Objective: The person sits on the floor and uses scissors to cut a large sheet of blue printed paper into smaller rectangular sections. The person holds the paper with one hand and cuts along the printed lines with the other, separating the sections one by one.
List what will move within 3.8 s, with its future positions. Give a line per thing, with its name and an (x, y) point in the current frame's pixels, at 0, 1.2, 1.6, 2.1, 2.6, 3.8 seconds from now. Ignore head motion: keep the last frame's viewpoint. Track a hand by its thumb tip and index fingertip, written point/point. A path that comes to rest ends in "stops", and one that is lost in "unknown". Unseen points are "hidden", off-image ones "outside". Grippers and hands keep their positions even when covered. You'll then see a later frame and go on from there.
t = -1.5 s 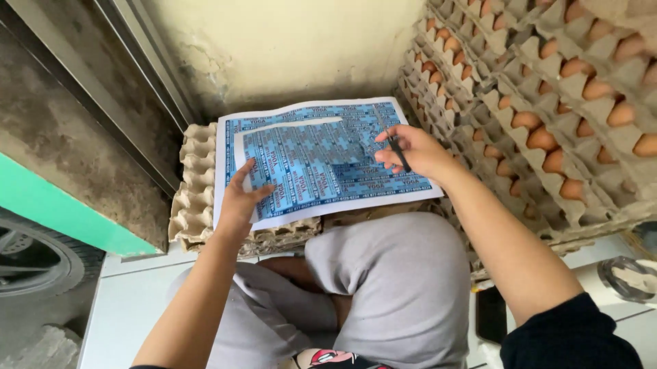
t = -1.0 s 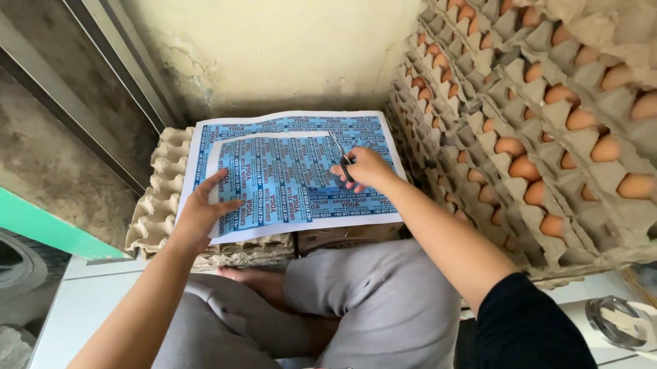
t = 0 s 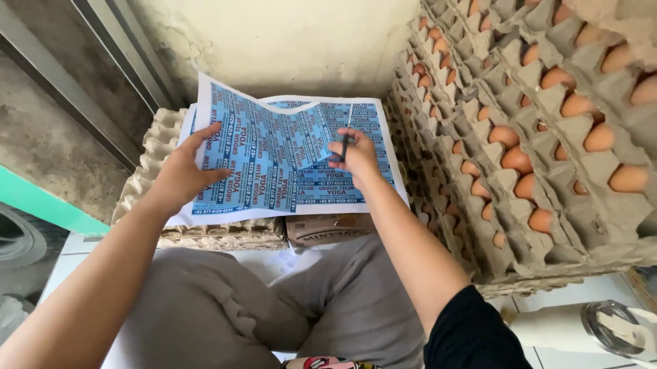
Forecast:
partly cut blue label sheet: (263, 147) (295, 106) (287, 110) (250, 143) (255, 155) (209, 125)
black-handled scissors: (346, 136) (345, 173) (338, 192) (363, 174) (368, 177) (378, 134)
left hand: (225, 173)/(216, 126) (241, 167)/(201, 139) (243, 177)/(219, 146) (224, 179)/(203, 151) (216, 197)/(200, 160) (179, 169)/(155, 148)
right hand: (329, 146)/(340, 135) (336, 161)/(352, 146) (322, 176)/(342, 156) (347, 173)/(358, 167) (357, 177)/(358, 171) (361, 145)/(375, 126)

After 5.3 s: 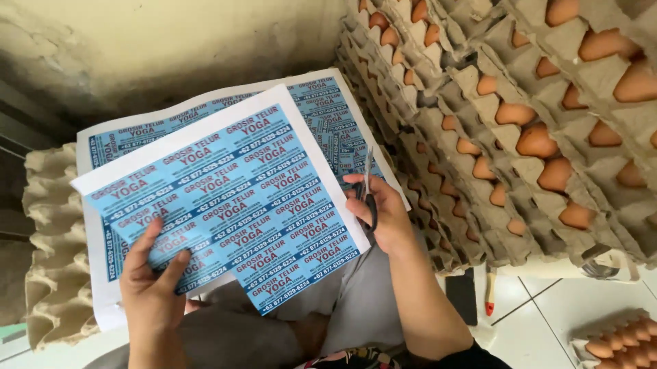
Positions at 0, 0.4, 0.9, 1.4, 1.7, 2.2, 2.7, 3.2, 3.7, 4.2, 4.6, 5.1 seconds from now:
partly cut blue label sheet: (231, 200) (255, 204) (253, 200) (253, 193) (254, 190) (254, 188) (256, 192) (260, 193) stops
black-handled scissors: (366, 191) (383, 201) (399, 224) (291, 304) (289, 298) (291, 296) (289, 296) (289, 291) (286, 291) stops
left hand: (183, 255)/(157, 225) (218, 267)/(189, 230) (225, 260)/(202, 228) (225, 259)/(204, 229) (227, 259)/(206, 227) (227, 258)/(204, 226) (228, 260)/(209, 228) (231, 264)/(211, 230) (231, 265)/(212, 232) (230, 265)/(210, 232) (233, 269)/(215, 237) (231, 270)/(213, 236)
right hand: (348, 202)/(348, 179) (350, 209)/(368, 184) (369, 238)/(395, 207) (277, 318)/(290, 304) (275, 315)/(288, 299) (279, 315)/(294, 299) (279, 315)/(290, 299) (279, 309)/(288, 290) (274, 311)/(284, 294) (271, 310)/(285, 293) (273, 313)/(284, 286) (271, 316)/(284, 291)

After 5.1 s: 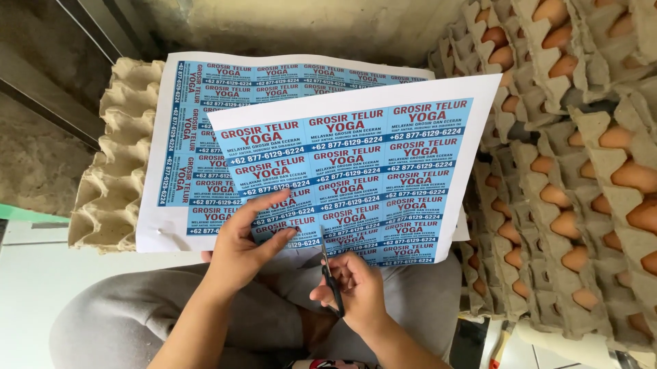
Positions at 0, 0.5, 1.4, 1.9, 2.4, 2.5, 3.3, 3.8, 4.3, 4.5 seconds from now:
partly cut blue label sheet: (346, 172) (352, 179) (360, 190) (357, 183) (363, 188) (363, 188) (359, 187) (342, 174) (355, 150) (350, 164)
black-handled scissors: (327, 272) (330, 273) (330, 274) (332, 274) (333, 273) (333, 273) (332, 272) (333, 311) hidden hidden
left hand: (291, 234)/(286, 194) (294, 238)/(290, 199) (297, 244)/(294, 207) (298, 243)/(295, 206) (299, 245)/(298, 208) (299, 245)/(298, 208) (300, 246)/(297, 207) (287, 247)/(277, 198) (264, 233)/(233, 180) (279, 237)/(241, 181)
right hand: (309, 294)/(326, 274) (309, 296)/(325, 267) (311, 298)/(325, 266) (310, 292)/(325, 267) (310, 288)/(325, 264) (310, 288)/(326, 264) (310, 288)/(326, 267) (312, 336)/(325, 288) unknown

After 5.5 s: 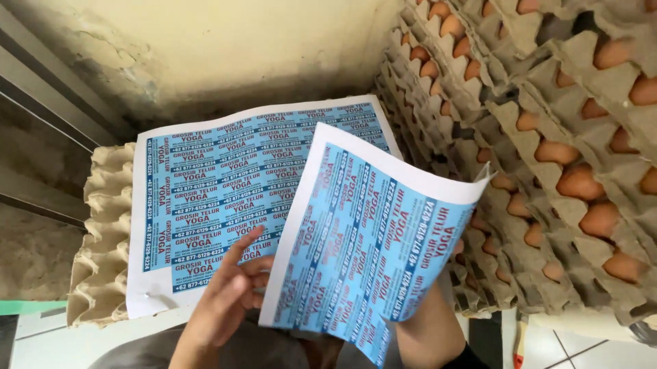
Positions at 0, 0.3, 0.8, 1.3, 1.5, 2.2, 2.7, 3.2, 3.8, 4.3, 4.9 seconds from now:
partly cut blue label sheet: (364, 241) (344, 270) (296, 215) (217, 173) (221, 176) (227, 186) (228, 190) (228, 189) stops
black-handled scissors: (480, 182) (470, 203) (421, 186) (398, 215) (362, 275) (330, 297) stops
left hand: (239, 278)/(261, 234) (300, 307)/(297, 274) (249, 274)/(236, 241) (204, 255)/(187, 236) (208, 255)/(190, 237) (210, 258)/(197, 238) (211, 259)/(197, 240) (213, 259)/(198, 239) stops
right hand: (400, 202)/(408, 160) (414, 204)/(425, 163) (390, 183)/(412, 162) (374, 226)/(392, 205) (348, 293)/(355, 266) (316, 315)/(326, 289) stops

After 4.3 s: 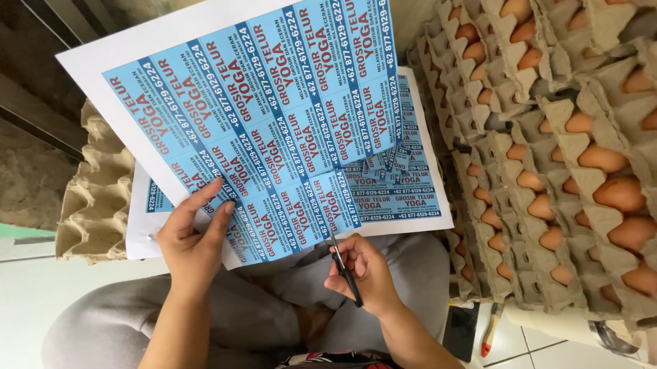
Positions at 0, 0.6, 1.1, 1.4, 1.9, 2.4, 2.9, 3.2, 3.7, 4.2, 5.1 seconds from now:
partly cut blue label sheet: (259, 131) (261, 133) (261, 132) (260, 136) (271, 141) (268, 137) (270, 136) (266, 133) (266, 138) stops
left hand: (228, 207)/(216, 185) (232, 209)/(220, 186) (230, 210)/(217, 189) (229, 211)/(217, 189) (242, 221)/(221, 182) (240, 221)/(219, 184) stops
right hand: (325, 283)/(338, 255) (325, 279)/(336, 253) (322, 284)/(337, 256) (325, 287)/(335, 259) (328, 294)/(332, 266) (330, 295)/(330, 266) (343, 298)/(327, 270) (336, 300)/(325, 271) (323, 295)/(331, 264) stops

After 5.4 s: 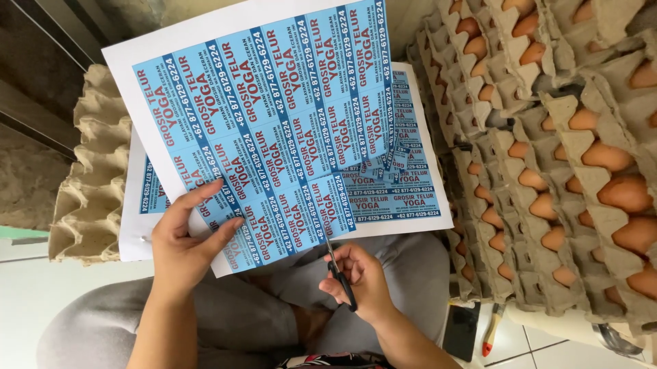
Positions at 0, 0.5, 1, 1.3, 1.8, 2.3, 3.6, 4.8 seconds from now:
partly cut blue label sheet: (263, 134) (264, 135) (263, 135) (273, 142) (271, 139) (274, 138) (284, 148) (288, 149)
left hand: (236, 222)/(215, 186) (236, 221)/(215, 186) (236, 222)/(215, 187) (242, 229)/(224, 192) (239, 226)/(220, 192) (241, 228)/(223, 194) (244, 230)/(231, 192) (250, 229)/(237, 189)

